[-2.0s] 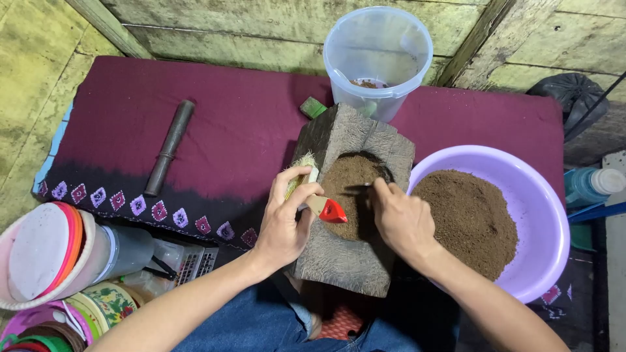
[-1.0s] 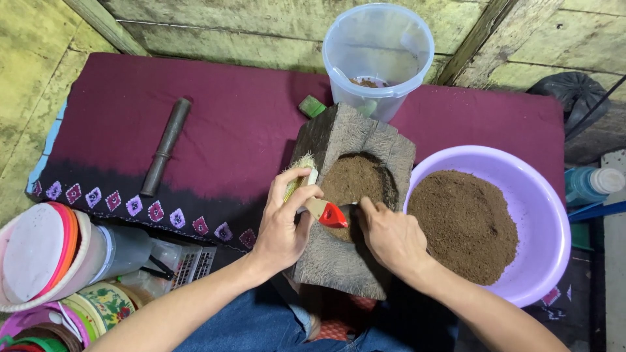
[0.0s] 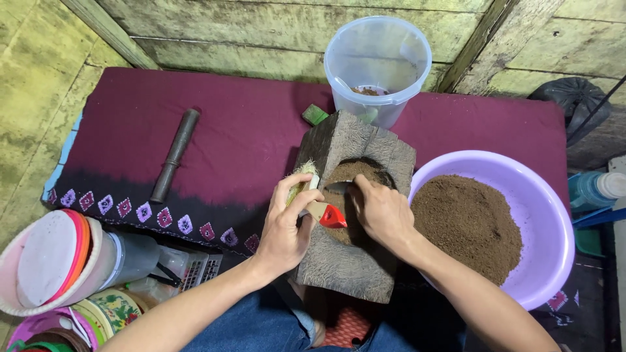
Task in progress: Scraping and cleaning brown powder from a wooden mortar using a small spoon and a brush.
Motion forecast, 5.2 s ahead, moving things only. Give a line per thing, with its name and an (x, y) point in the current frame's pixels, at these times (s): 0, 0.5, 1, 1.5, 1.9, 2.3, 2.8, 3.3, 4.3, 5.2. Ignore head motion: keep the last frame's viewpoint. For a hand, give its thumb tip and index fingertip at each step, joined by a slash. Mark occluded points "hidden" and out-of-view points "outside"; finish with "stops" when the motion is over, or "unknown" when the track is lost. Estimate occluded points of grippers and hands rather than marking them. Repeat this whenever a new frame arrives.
metal spoon: (342, 186) (345, 209) (351, 194) (360, 167) (350, 206) (352, 165) (354, 166) (340, 181) (346, 189) (341, 194)
right hand: (356, 200)/(360, 193) (363, 220)/(361, 214) (376, 206)/(370, 202) (380, 184)/(380, 177) (366, 217)/(367, 211) (369, 179)/(365, 168) (372, 180)/(370, 169) (361, 194)/(356, 179) (356, 201)/(361, 195) (358, 194)/(358, 195)

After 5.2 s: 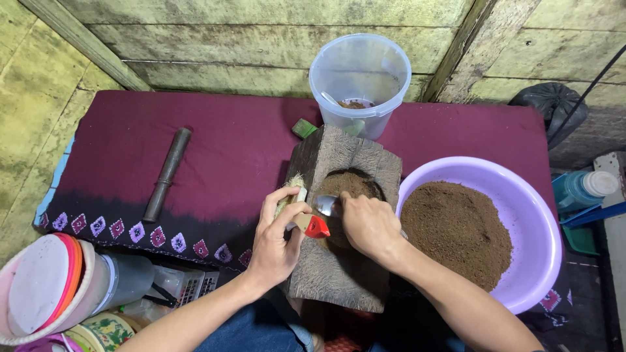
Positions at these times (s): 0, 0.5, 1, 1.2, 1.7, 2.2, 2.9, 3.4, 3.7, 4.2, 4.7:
metal spoon: (331, 205) (336, 189) (332, 193) (327, 203) (334, 193) (324, 207) (322, 211) (328, 195) (325, 217) (324, 209) (350, 217)
right hand: (346, 204)/(347, 205) (344, 193)/(355, 194) (342, 198)/(351, 200) (340, 206)/(344, 207) (342, 197)/(351, 199) (334, 213)/(343, 215) (334, 212)/(341, 215) (339, 199)/(346, 200) (337, 218)/(342, 216) (333, 214)/(343, 216) (357, 232)/(367, 228)

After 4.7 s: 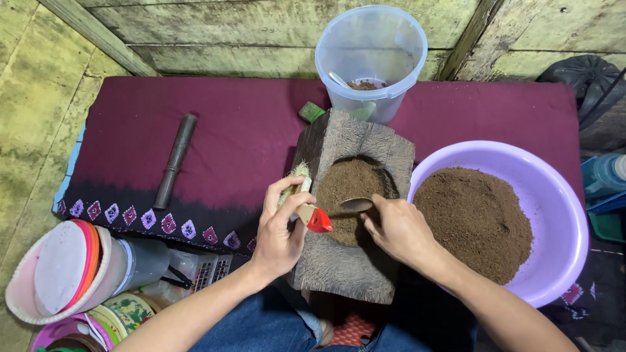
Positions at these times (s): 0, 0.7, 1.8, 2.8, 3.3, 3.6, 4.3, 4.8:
metal spoon: (359, 205) (370, 204) (376, 201) (339, 207) (330, 203) (340, 220) (343, 220) (333, 210)
right hand: (366, 221)/(377, 218) (367, 226)/(379, 229) (366, 233)/(371, 230) (364, 215)/(360, 212) (347, 206)/(347, 207) (366, 217)/(359, 218) (364, 218)/(364, 221) (351, 213)/(349, 213)

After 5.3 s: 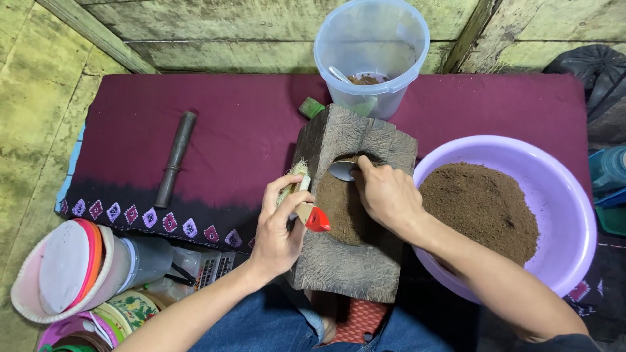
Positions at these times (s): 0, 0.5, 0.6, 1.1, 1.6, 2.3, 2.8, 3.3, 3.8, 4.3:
metal spoon: (344, 171) (343, 213) (346, 197) (334, 193) (335, 186) (337, 189) (338, 182) stops
right hand: (362, 179)/(364, 176) (359, 214)/(361, 213) (365, 205)/(368, 201) (361, 195)/(352, 194) (356, 186)/(351, 187) (353, 193)/(358, 191) (364, 186)/(356, 181) (360, 184)/(356, 181) (365, 179)/(354, 177) (361, 183)/(357, 181)

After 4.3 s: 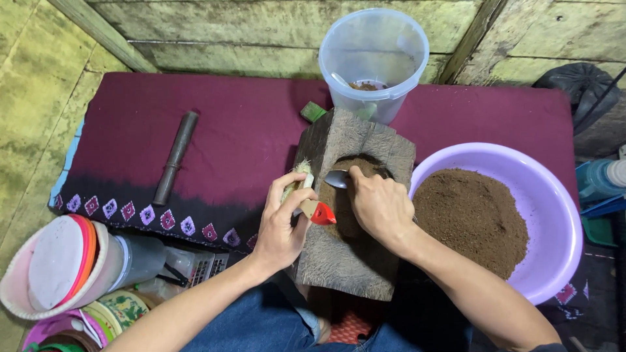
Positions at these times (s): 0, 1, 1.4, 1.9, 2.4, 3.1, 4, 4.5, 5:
metal spoon: (338, 179) (341, 179) (338, 186) (349, 181) (338, 199) (351, 180) (340, 191) (336, 190) (344, 175)
right hand: (361, 184)/(358, 183) (360, 191)/(361, 188) (358, 194)/(357, 192) (368, 191)/(370, 185) (350, 200)/(355, 199) (364, 188)/(370, 187) (358, 196)/(359, 193) (357, 197)/(354, 194) (355, 181)/(363, 183)

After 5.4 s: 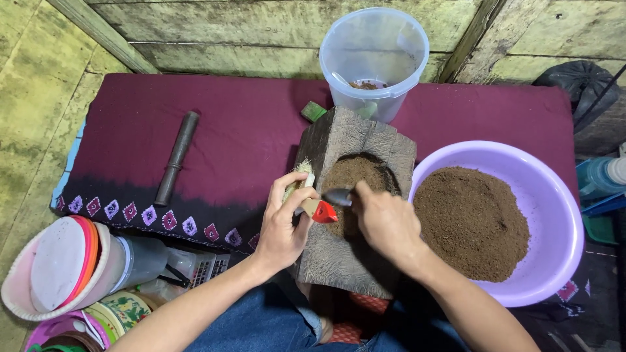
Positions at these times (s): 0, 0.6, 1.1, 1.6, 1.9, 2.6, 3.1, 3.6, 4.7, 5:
metal spoon: (340, 197) (343, 210) (336, 196) (334, 200) (345, 218) (344, 210) (347, 222) (346, 225) (345, 217) (335, 192)
right hand: (361, 208)/(361, 204) (360, 214)/(362, 215) (349, 201)/(358, 204) (348, 204)/(352, 206) (369, 218)/(366, 216) (365, 209)/(365, 210) (374, 223)/(368, 220) (375, 223)/(367, 222) (364, 219)/(364, 219) (350, 196)/(356, 196)

